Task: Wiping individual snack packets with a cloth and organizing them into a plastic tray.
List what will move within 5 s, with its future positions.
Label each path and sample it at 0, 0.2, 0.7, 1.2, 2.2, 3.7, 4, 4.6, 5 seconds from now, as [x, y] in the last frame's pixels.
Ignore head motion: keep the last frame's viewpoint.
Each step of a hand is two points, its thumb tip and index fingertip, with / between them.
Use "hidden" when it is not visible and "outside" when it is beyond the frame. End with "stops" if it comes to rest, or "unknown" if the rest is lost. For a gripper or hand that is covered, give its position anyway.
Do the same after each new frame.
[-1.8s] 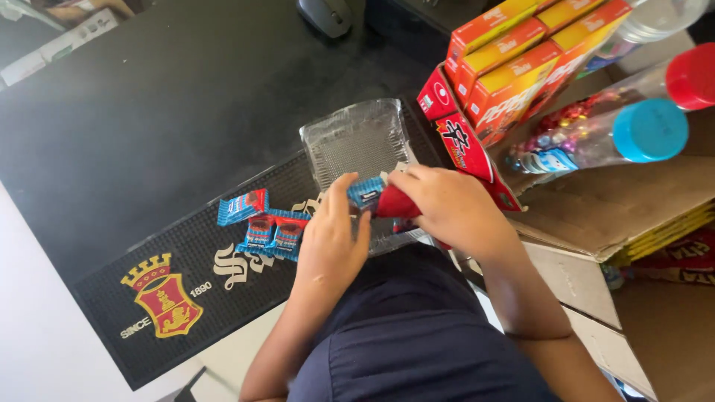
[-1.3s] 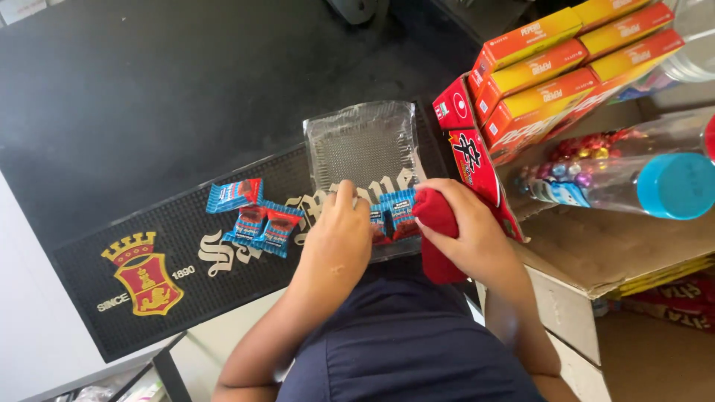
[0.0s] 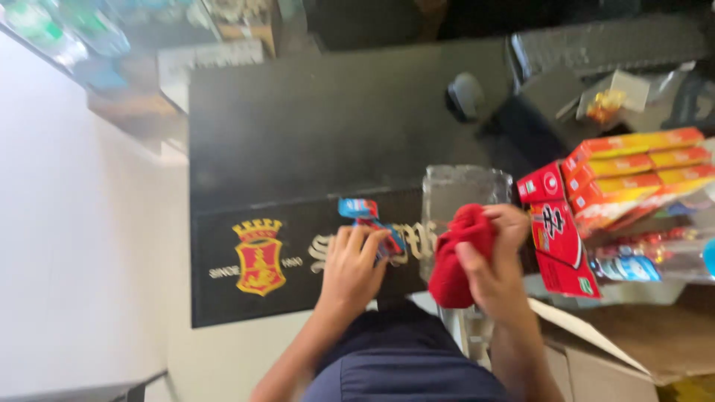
red cloth: [459, 255] [442, 249] [393, 279] [380, 278] [416, 316] [509, 297] [492, 321] [456, 335] [459, 329]
blue and red snack packet: [369, 232] [380, 258] [339, 240] [369, 245] [391, 292] [407, 251] [413, 260] [423, 278] [413, 281]
left hand: [388, 261]/[384, 231] [394, 271]/[382, 233] [352, 244]/[346, 227] [367, 260]/[371, 231] [376, 275]/[384, 233] [425, 236]/[414, 239] [428, 241]/[411, 240] [422, 264]/[416, 252] [410, 270]/[411, 258]
right hand: [468, 243]/[495, 212] [431, 242]/[458, 217] [373, 292]/[386, 264] [374, 271]/[392, 261] [420, 298]/[426, 274] [498, 274]/[517, 265] [483, 292]/[496, 273] [434, 328]/[436, 285] [441, 316]/[451, 279]

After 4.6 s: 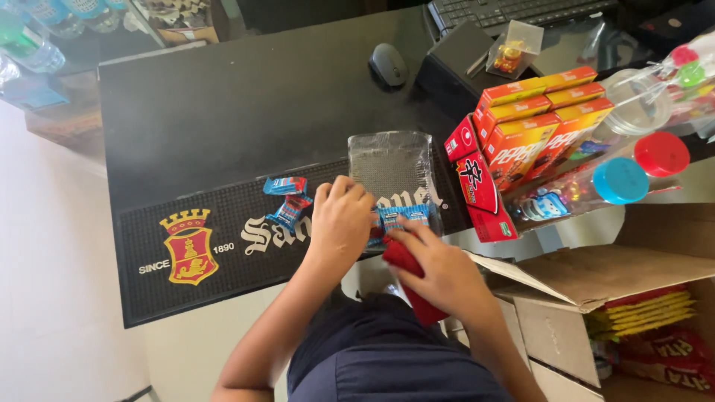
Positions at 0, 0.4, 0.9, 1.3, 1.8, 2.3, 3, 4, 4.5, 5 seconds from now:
red cloth: [411, 277] [416, 272] [424, 229] [352, 222] [333, 237] [356, 217] [360, 242] [381, 259] [430, 247] [443, 206]
blue and red snack packet: [375, 227] [368, 231] [354, 213] stops
blue and red snack packet: [289, 212] [289, 212] [288, 194] [315, 229] [304, 235] [318, 236] [335, 219] [349, 213] [400, 250] [343, 154]
left hand: [377, 216]/[370, 205] [366, 223]/[367, 211] [311, 197]/[281, 183] [326, 237]/[315, 215] [323, 246]/[310, 223] [329, 237]/[324, 213] [337, 230]/[331, 202] [353, 227]/[343, 199] [412, 259]/[409, 224] [364, 163]/[342, 130]
right hand: [390, 272]/[391, 234] [397, 262]/[406, 228] [406, 213]/[416, 173] [337, 207]/[355, 180] [316, 222]/[324, 201] [343, 203]/[348, 182] [357, 226]/[365, 209] [376, 239]/[381, 210] [414, 227]/[414, 212] [431, 173]/[426, 160]

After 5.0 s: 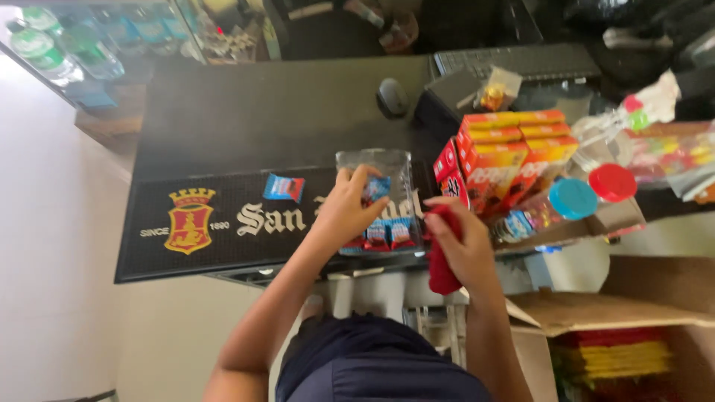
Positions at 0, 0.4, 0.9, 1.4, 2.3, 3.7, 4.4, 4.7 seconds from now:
red cloth: [444, 248] [413, 281] [427, 256] [358, 230] [347, 215] [323, 229] [361, 232] [393, 224]
blue and red snack packet: [377, 189] [395, 209] [395, 200] stops
blue and red snack packet: [284, 188] [284, 188] [284, 188] [261, 218] [226, 207] [276, 184] [330, 178] [352, 177]
left hand: [388, 204]/[378, 175] [397, 208]/[379, 196] [390, 215]/[376, 200] [283, 213]/[286, 192] [318, 234]/[317, 201] [306, 225]/[301, 209] [354, 210]/[346, 186] [357, 214]/[359, 197]
right hand: [440, 219]/[436, 210] [395, 250]/[404, 231] [411, 229]/[427, 207] [356, 207]/[371, 192] [346, 205]/[359, 191] [308, 229]/[315, 207] [342, 234]/[373, 194] [383, 210]/[407, 194]

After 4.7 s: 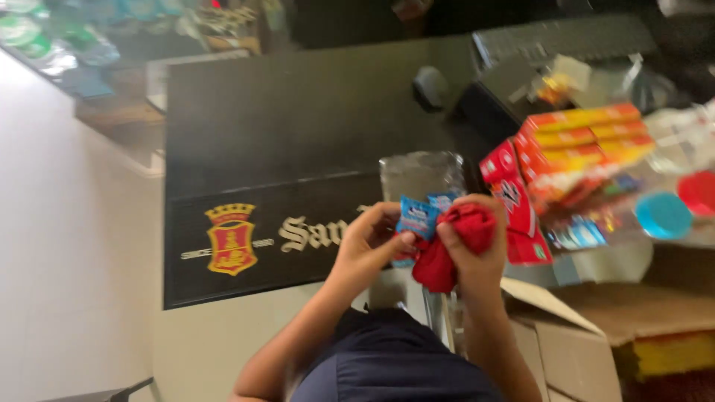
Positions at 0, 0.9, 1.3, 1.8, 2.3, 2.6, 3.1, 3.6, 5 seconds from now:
red cloth: [456, 242] [441, 255] [475, 266] outside outside outside outside outside [507, 378]
blue and red snack packet: [417, 219] [398, 214] [403, 226] [409, 243] stops
left hand: [412, 237]/[410, 213] [399, 226]/[384, 212] [435, 256]/[432, 227] [559, 373]/[574, 358] outside outside outside outside [482, 321]/[480, 308]
right hand: [441, 226]/[469, 203] [430, 236]/[443, 218] [464, 252]/[491, 225] [572, 383]/[652, 400] outside outside outside outside [518, 359]/[544, 336]

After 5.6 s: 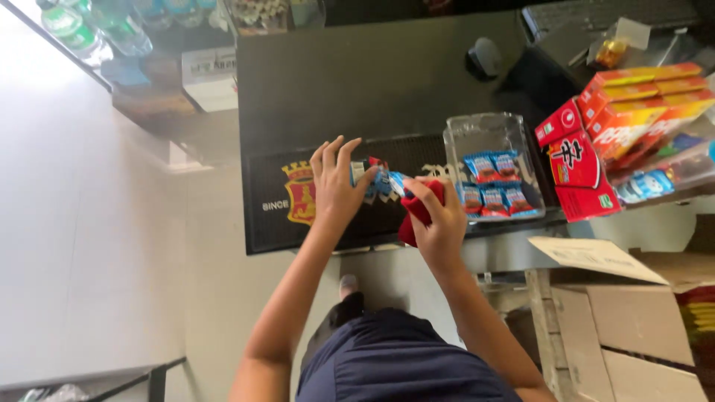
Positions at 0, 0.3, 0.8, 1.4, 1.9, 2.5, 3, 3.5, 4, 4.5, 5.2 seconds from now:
red cloth: [420, 210] [410, 219] [434, 211] [454, 193] [466, 206] [472, 220] [494, 239] [502, 232] [490, 247] [520, 221] [451, 219]
blue and red snack packet: [400, 183] [373, 204] [422, 216] [515, 237] [592, 236] [585, 221] [588, 210] [592, 184] [579, 215] [526, 146] [502, 138]
blue and red snack packet: [378, 173] [350, 181] stops
pair of blue and white snack packets: [364, 181] [321, 191] stops
left hand: [374, 170]/[358, 144] [378, 198]/[378, 187] [416, 209]/[418, 181] [434, 206]/[430, 180] [431, 207]/[430, 178] [441, 219]/[430, 200] [459, 238]/[445, 198] [466, 233]/[473, 199] [465, 248]/[471, 214] [417, 199]/[402, 177] [425, 179]/[418, 160]
right hand: [410, 206]/[411, 183] [398, 211]/[389, 211] [425, 182]/[433, 157] [433, 171]/[438, 143] [439, 210]/[449, 171] [449, 236]/[458, 178] [463, 249]/[468, 212] [471, 233]/[491, 204] [463, 231]/[480, 213] [504, 200]/[512, 183] [445, 229]/[437, 187]

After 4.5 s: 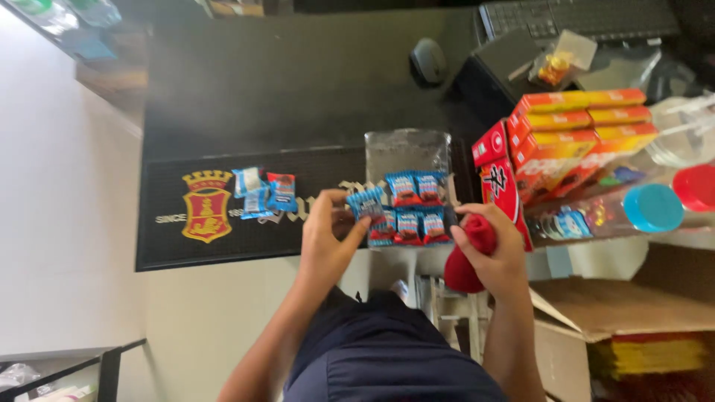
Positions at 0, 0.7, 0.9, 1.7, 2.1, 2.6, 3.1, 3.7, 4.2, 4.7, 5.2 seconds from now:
red cloth: [469, 252] [406, 245] [414, 248] [441, 260] [411, 246] [374, 247] [391, 239] [388, 264] [373, 279] [406, 266] [408, 266]
blue and red snack packet: [366, 205] [382, 186] [375, 187] [361, 206] [329, 251] [248, 365] [248, 365] [248, 365] [248, 365] [248, 365] hidden
blue and red snack packet: [281, 191] [281, 191] [281, 191] [281, 191] [303, 235] [317, 260] [324, 243] [342, 264] [331, 281] [353, 290] [372, 247]
left hand: [369, 223]/[355, 201] [383, 203]/[376, 184] [386, 202]/[374, 188] [388, 215]/[390, 199] [329, 240]/[324, 199] [347, 262]/[340, 216] [348, 240]/[342, 217] [360, 255]/[357, 238] [367, 253]/[358, 243] [381, 272]/[378, 246] [375, 241]/[369, 228]
right hand: [456, 230]/[464, 213] [399, 254]/[394, 212] [402, 258]/[398, 211] [426, 262]/[417, 219] [397, 227]/[409, 194] [355, 242]/[364, 201] [373, 226]/[381, 209] [366, 263]/[378, 233] [358, 288]/[364, 232] [386, 248]/[397, 235] [406, 268]/[417, 211]

